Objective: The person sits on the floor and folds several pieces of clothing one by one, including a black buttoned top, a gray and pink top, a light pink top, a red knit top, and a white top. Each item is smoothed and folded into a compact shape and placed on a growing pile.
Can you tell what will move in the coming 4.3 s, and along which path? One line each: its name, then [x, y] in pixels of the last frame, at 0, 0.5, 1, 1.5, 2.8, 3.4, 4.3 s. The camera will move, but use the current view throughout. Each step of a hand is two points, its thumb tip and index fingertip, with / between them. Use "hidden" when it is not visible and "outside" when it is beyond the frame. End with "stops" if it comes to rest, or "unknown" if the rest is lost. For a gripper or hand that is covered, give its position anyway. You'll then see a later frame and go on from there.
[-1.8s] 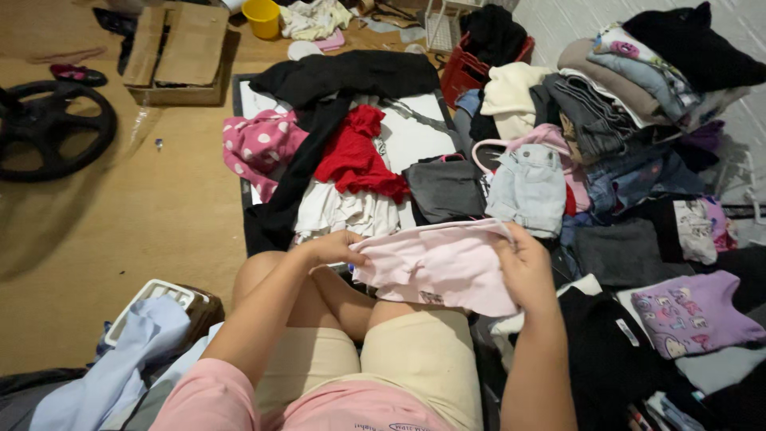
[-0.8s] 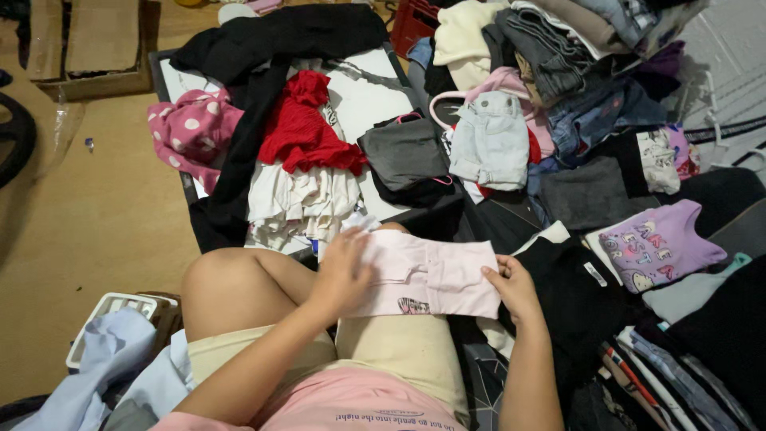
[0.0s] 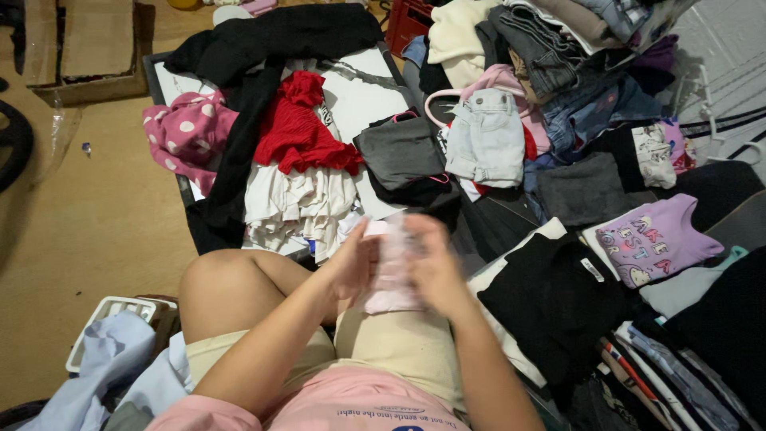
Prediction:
light pink butterfly top: [391, 266] [398, 271] [394, 270] [426, 226] [400, 296] [395, 292] [400, 275]
left hand: [365, 222]/[397, 239] [392, 254]/[403, 244] [366, 258]/[359, 228] [387, 212]/[384, 209] [380, 239]/[386, 244] [372, 245]/[373, 246] [366, 241]/[362, 242]
right hand: [415, 262]/[413, 225] [414, 270]/[421, 242] [418, 263]/[434, 245] [451, 259]/[455, 247] [428, 266]/[432, 254] [428, 260]/[432, 258] [428, 279]/[450, 254]

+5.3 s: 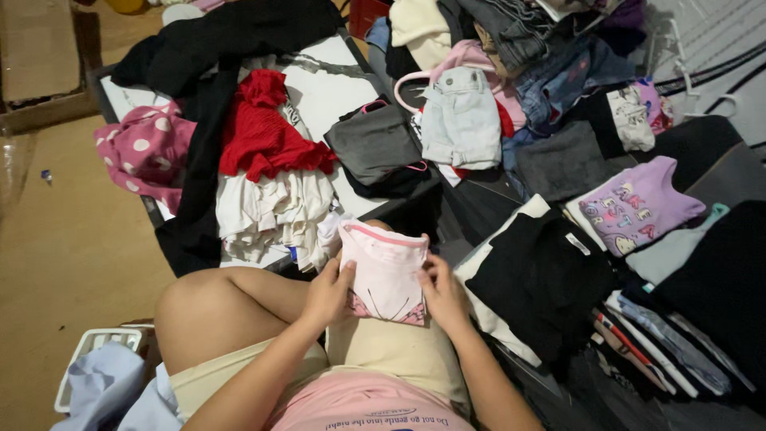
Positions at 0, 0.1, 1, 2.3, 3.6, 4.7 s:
light pink butterfly top: [385, 274] [383, 270] [382, 271] [656, 218] [644, 210] [644, 210]
left hand: [350, 263]/[345, 261] [353, 261]/[346, 248] [354, 263]/[339, 263] [608, 208]/[630, 183] [480, 193]/[489, 165] [281, 228]/[278, 213]
right hand: [419, 272]/[429, 253] [415, 270]/[427, 253] [417, 268]/[425, 251] [691, 223]/[713, 224] [518, 180]/[559, 146] [304, 182]/[312, 166]

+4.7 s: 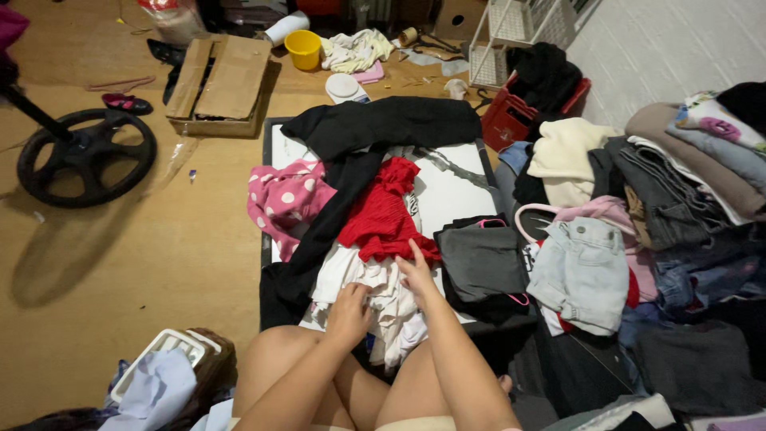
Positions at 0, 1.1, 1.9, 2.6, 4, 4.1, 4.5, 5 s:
red ruffled knit top: [385, 215] [390, 341] [449, 353] [476, 402] [404, 367] [394, 358] [438, 323] [451, 379]
left hand: [366, 307]/[368, 291] [384, 292]/[406, 299] [384, 306]/[396, 290] outside/[449, 413] [373, 375]/[368, 360] [367, 367]/[363, 353] [349, 312]/[362, 308] [401, 421]/[408, 395]
right hand: [398, 261]/[410, 245] [423, 402]/[439, 316] [560, 361]/[549, 340] outside/[487, 428] [461, 374]/[464, 347] [458, 367]/[456, 353] [562, 372]/[568, 374] outside

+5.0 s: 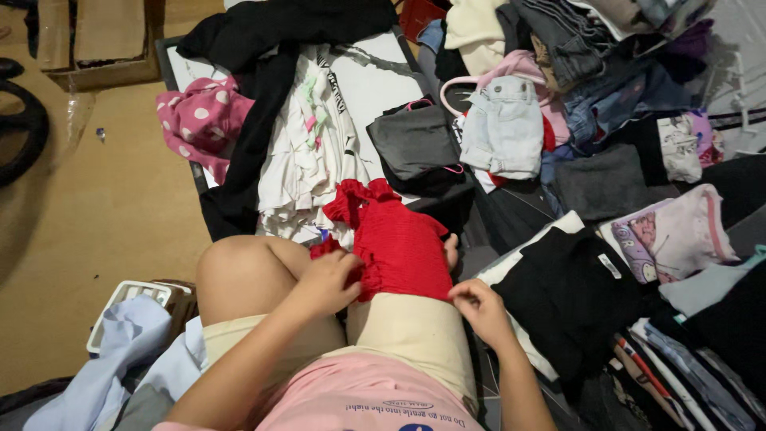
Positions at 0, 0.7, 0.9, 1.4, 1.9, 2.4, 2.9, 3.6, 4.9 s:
red ruffled knit top: [393, 245] [394, 236] [399, 234] [387, 229] [388, 233] [418, 149] [396, 274] stops
left hand: [354, 284]/[356, 264] [364, 274]/[362, 257] [363, 263]/[361, 246] [353, 250]/[349, 235] [349, 232]/[354, 208] [361, 183]/[377, 171] [360, 331]/[371, 315] [372, 286]/[365, 272] [359, 234]/[363, 220]
right hand: [455, 299]/[453, 295] [478, 250]/[473, 253] [478, 230]/[477, 233] [445, 269]/[444, 247] [471, 210]/[472, 205] [504, 209]/[505, 204] [474, 338]/[472, 331] [462, 286]/[467, 288] [436, 220]/[439, 214]

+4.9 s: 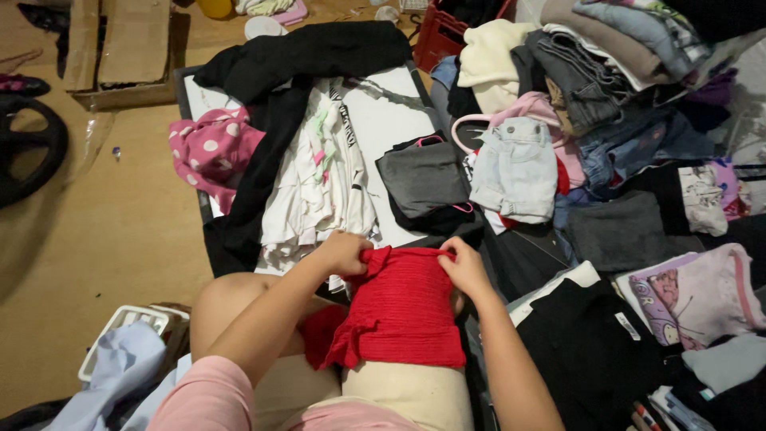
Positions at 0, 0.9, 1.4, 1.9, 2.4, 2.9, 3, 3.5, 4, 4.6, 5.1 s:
red ruffled knit top: [397, 309] [394, 323] [394, 321] [431, 320] [464, 322] [405, 318] [402, 320] [404, 318] [391, 320] [405, 309] [437, 242]
left hand: [361, 269]/[366, 255] [347, 319]/[353, 304] [393, 331]/[388, 289] [413, 346]/[407, 292] [445, 343]/[449, 304] [413, 305]/[418, 295] [403, 293]/[410, 272] [392, 295]/[389, 263] [360, 292]/[356, 261] [396, 375]/[411, 302] [412, 283]/[407, 226]
right hand: [442, 258]/[446, 252] [455, 321]/[441, 315] [437, 306]/[453, 302] [499, 306]/[496, 295] [536, 313]/[528, 297] [404, 304]/[411, 278] [398, 305]/[405, 278] [441, 309]/[462, 293] [407, 319]/[444, 289] [421, 315]/[434, 287] [446, 284]/[450, 251]

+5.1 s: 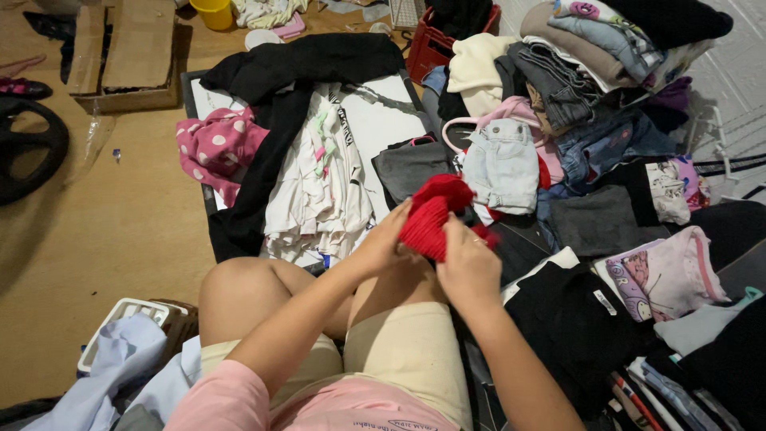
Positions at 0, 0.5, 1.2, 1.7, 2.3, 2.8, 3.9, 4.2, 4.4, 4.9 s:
red ruffled knit top: [438, 217] [405, 281] [415, 287] [413, 289] [416, 284] [467, 271] [703, 275] [689, 277] [697, 267] [713, 268]
left hand: [413, 258]/[410, 204] [367, 243]/[376, 256] [392, 262]/[387, 247] [392, 269]/[383, 257] [396, 261]/[394, 257] [456, 241]/[444, 226] [662, 267]/[669, 245] [650, 243]/[646, 233] [629, 249]/[632, 233] [629, 264]/[646, 245]
right hand: [447, 253]/[451, 222] [411, 335]/[406, 307] [451, 274]/[453, 263] [438, 274]/[453, 263] [441, 269]/[460, 258] [495, 270]/[502, 275] [693, 266]/[722, 257] [670, 261]/[696, 256] [667, 252]/[693, 251] [678, 259]/[709, 263]

